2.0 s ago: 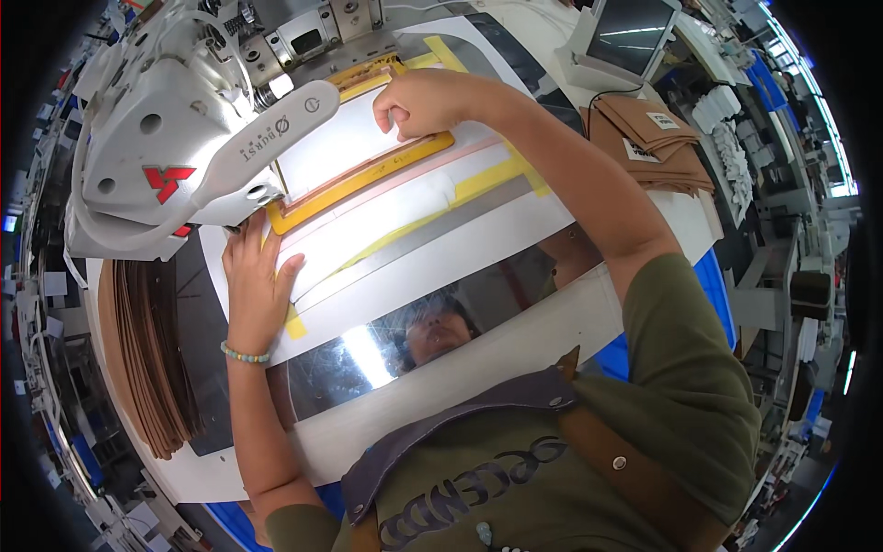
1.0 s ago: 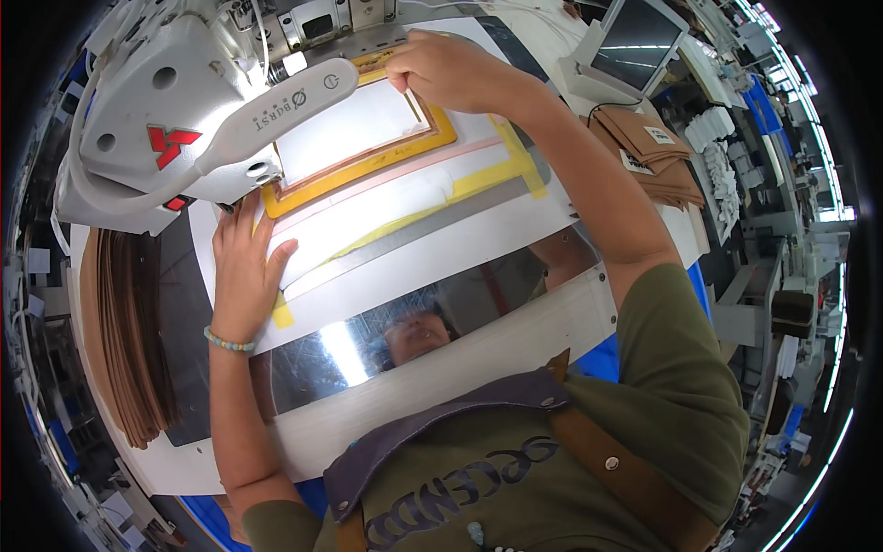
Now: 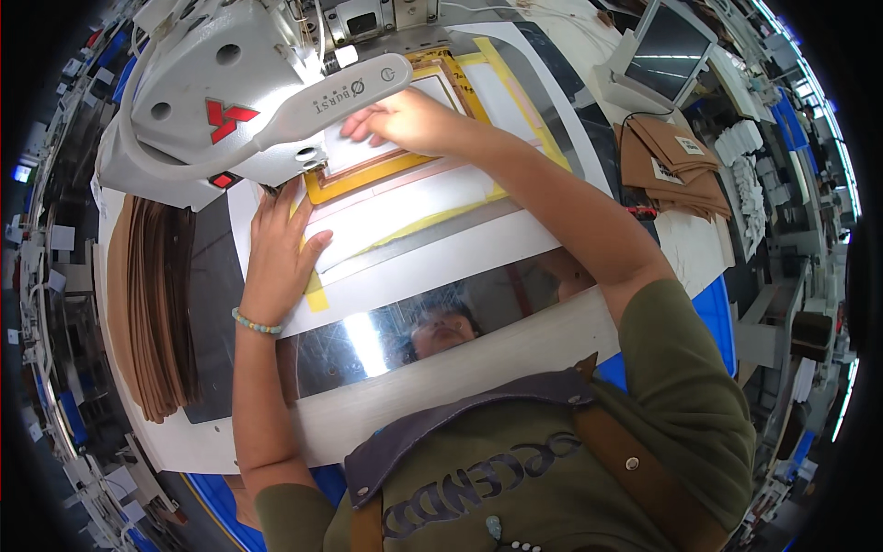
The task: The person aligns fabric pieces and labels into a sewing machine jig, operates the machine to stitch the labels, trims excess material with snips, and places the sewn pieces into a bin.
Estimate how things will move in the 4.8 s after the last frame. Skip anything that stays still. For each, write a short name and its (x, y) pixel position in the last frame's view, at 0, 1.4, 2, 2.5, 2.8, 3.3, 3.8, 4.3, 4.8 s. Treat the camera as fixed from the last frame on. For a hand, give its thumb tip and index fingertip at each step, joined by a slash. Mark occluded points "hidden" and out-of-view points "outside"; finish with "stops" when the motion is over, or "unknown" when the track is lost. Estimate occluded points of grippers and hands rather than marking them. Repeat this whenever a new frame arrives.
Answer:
large brown fabric panel with white tag strip: (117, 297) (118, 290) (134, 252) (223, 243) (228, 250) (296, 203) (387, 128) stops
left hand: (329, 233)/(311, 192) (126, 266)/(122, 261) (165, 249)/(164, 236) (254, 282)/(259, 260) (221, 331)/(219, 317) (217, 301)/(216, 279) (284, 220)/(282, 193) (244, 192)/(232, 181) (280, 255)/(273, 213)
right hand: (369, 123)/(337, 124) (391, 160)/(361, 142) (383, 162)/(358, 143) (348, 226)/(333, 219) (321, 224)/(324, 224) (421, 190)/(425, 191) (529, 148)/(524, 143) (526, 152)/(518, 134) (513, 181)/(512, 135)

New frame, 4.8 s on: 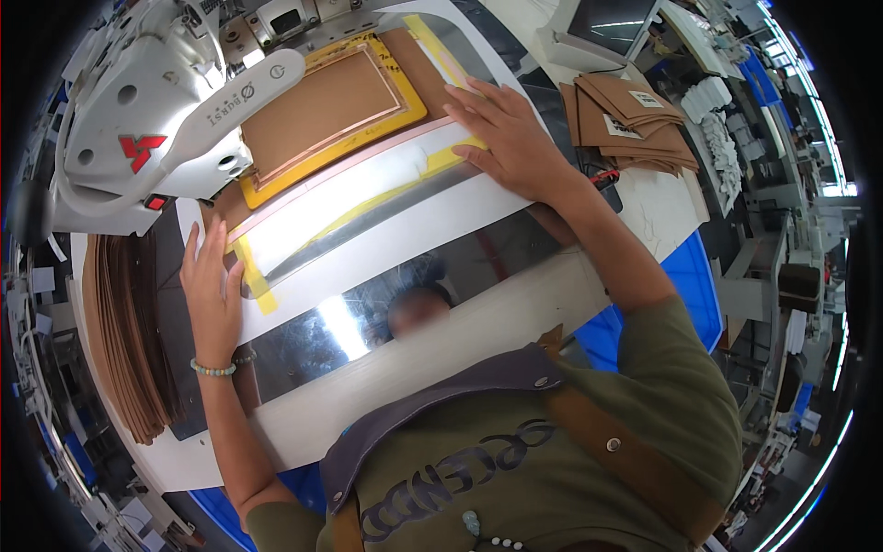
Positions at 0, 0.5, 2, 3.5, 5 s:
large brown fabric panel with white tag strip: (324, 117) (328, 114) (324, 116) (426, 72) (426, 72)
small brown pocket piece with white label: (631, 101) (631, 101) (631, 101) (628, 90) (294, 125)
left hand: (235, 262)/(223, 222) (236, 258)/(224, 216) (238, 263)/(232, 228) (228, 266)/(224, 230) (244, 185)/(251, 159)
right hand: (456, 155)/(450, 109) (455, 150)/(459, 106) (466, 148)/(458, 109) (641, 95)/(644, 93) (304, 123)/(304, 123)

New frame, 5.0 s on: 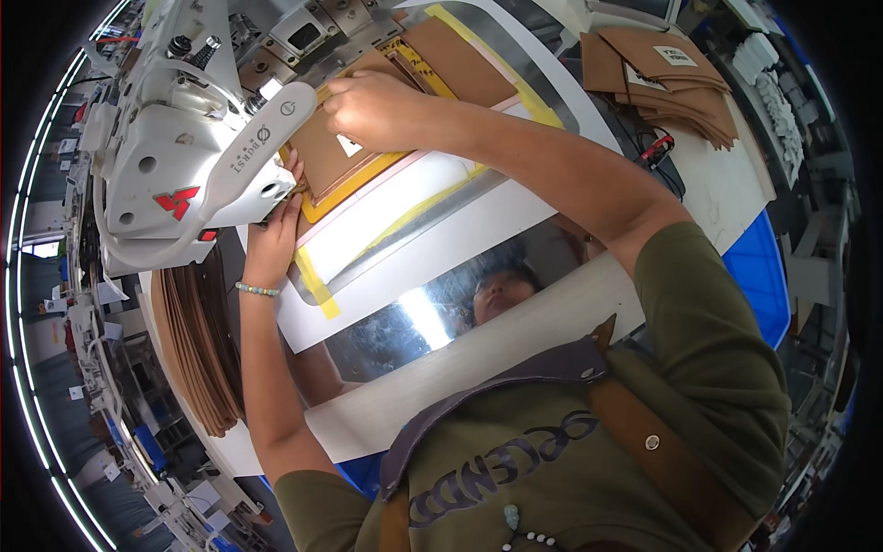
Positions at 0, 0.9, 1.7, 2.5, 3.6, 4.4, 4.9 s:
large brown fabric panel with white tag strip: (448, 66) (448, 66) (448, 66) (448, 66) (448, 66) (290, 236) (298, 243)
small brown pocket piece with white label: (335, 135) (374, 110) (371, 108) (368, 104) (388, 193) (392, 173) (406, 164)
left hand: (297, 197)/(300, 171) (289, 181)/(293, 158) (287, 190)/(286, 169) (286, 174)/(287, 158) (288, 266)/(292, 248) (364, 232)/(371, 192) (423, 178)/(417, 135)
right hand: (346, 131)/(347, 130) (341, 179)/(323, 192) (344, 179)/(325, 193) (338, 180)/(323, 190) (352, 195)/(334, 199) (464, 137)/(437, 125) (470, 92)/(445, 81)

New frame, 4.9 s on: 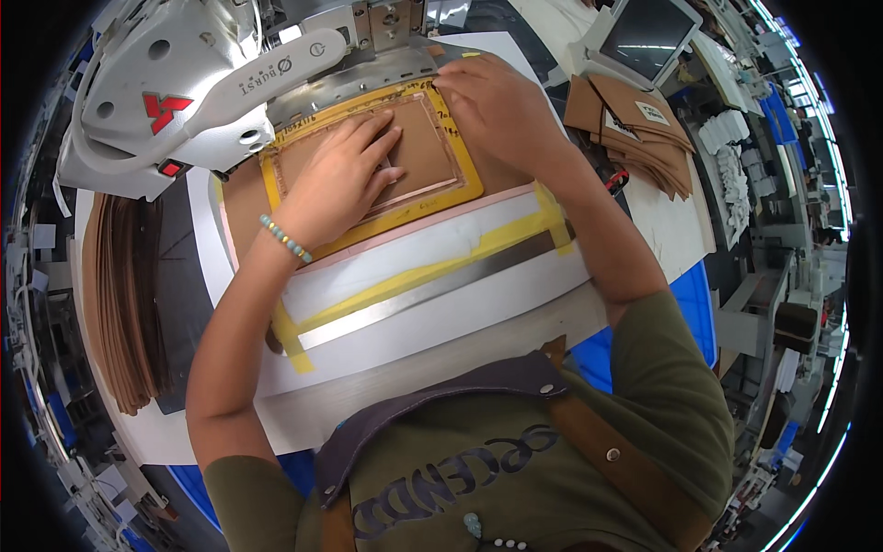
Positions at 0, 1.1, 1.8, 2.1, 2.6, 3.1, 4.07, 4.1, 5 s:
large brown fabric panel with white tag strip: (248, 210) (248, 209) (243, 216) (224, 230) (189, 254) (356, 170) (166, 268) (165, 267) (325, 115)
small brown pocket piece with white label: (386, 149) (364, 158) (362, 156) (329, 169) (270, 199) (240, 218) (235, 215) (234, 215) (221, 188)
left hand: (390, 171)/(395, 129) (352, 211)/(348, 163) (373, 201)/(364, 161) (367, 198)/(363, 161) (322, 196)/(319, 163) (290, 204)/(291, 170) (291, 275)/(296, 228) (292, 275)/(296, 228) (284, 227)/(293, 180)
right hand: (460, 100)/(440, 84) (450, 137)/(422, 121) (430, 140)/(408, 125) (407, 148)/(385, 134) (353, 166)/(334, 153) (415, 169)/(389, 154) (330, 199)/(293, 188) (329, 201)/(295, 191) (351, 191)/(318, 186)

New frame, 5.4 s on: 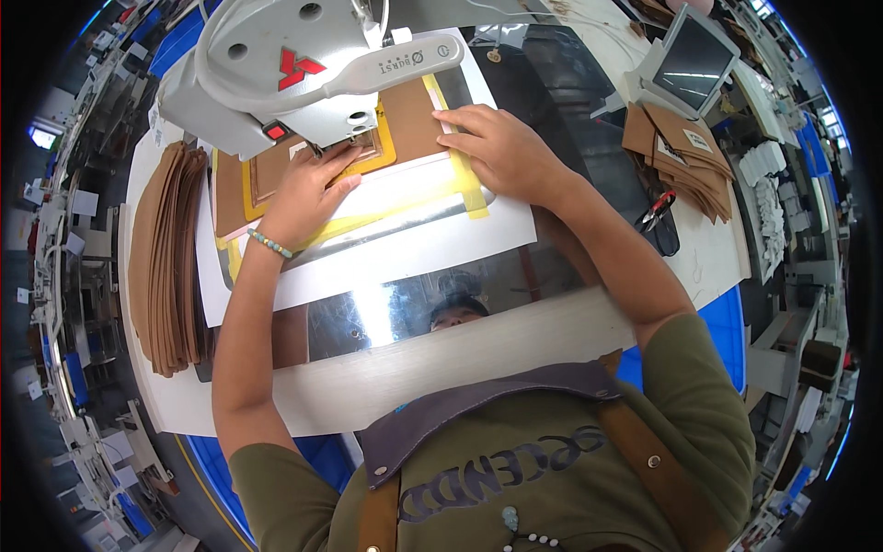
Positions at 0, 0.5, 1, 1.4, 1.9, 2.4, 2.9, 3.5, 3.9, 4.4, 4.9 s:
large brown fabric panel with white tag strip: (410, 121) (404, 119) (402, 126) (461, 107) (432, 110) (344, 142) (178, 380) (263, 465) (247, 465) (249, 500) (250, 490)
small brown pocket piece with white label: (290, 163) (302, 160) (302, 160) (302, 160) (425, 106) (334, 140) (170, 401) (275, 481) hidden hidden hidden
left hand: (352, 182)/(357, 152) (227, 195)/(228, 174) (223, 211)/(215, 189) (260, 188)/(252, 167) (307, 163)/(303, 163) (232, 172)/(226, 153) (162, 490)/(136, 472) (281, 507)/(265, 515) (264, 474)/(255, 469) (225, 510)/(224, 506) (227, 500)/(226, 494)
right hand: (466, 156)/(445, 141) (464, 156)/(441, 150) (519, 161)/(498, 150) (444, 209)/(419, 191) (438, 210)/(419, 192) (439, 194)/(431, 174) (446, 175)/(442, 162) (447, 166)/(443, 156) stops

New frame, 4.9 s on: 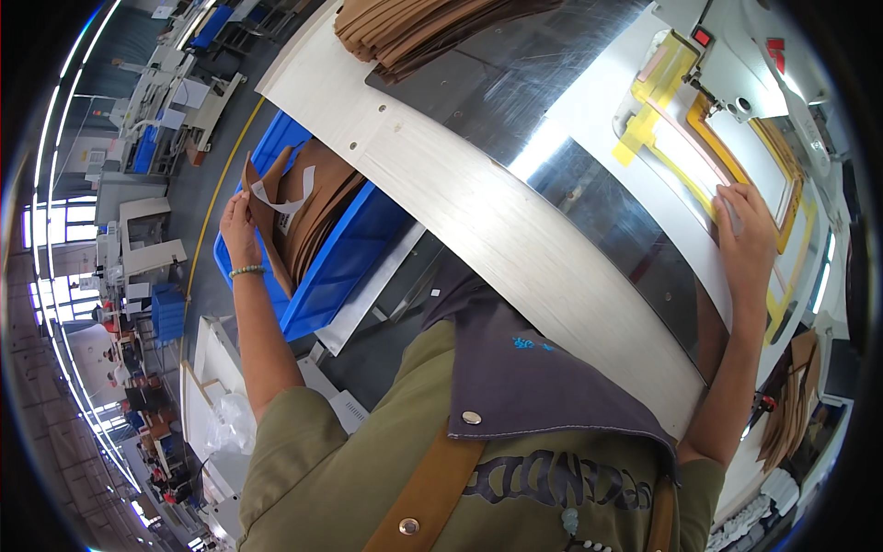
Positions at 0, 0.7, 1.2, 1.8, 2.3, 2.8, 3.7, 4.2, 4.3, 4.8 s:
large brown fabric panel with white tag strip: (269, 207) (219, 222) (188, 204) (605, 125) (624, 175) (632, 167) (625, 175) stops
red and black thread snips on a cord: (760, 407) (760, 407) (760, 407) (760, 407) (760, 391) (646, 211) (593, 159) (570, 146) (570, 145) (561, 149)
left hand: (242, 193)/(246, 189) (169, 229)/(170, 220) (146, 204)/(138, 193) (546, 66)/(560, 55) (566, 106)/(578, 74) (568, 190)/(552, 151) (546, 161)/(539, 155) (554, 174)/(549, 161) (554, 177)/(549, 165) (555, 185)/(554, 170)
right hand: (723, 200)/(726, 190) (722, 201)/(726, 189) (715, 200)/(717, 188) (798, 442)/(804, 435) (770, 391)/(777, 376) (634, 229)/(646, 207) (587, 173)/(598, 163) (577, 170)/(581, 160) (577, 168)/(580, 159) (572, 171)/(573, 155)

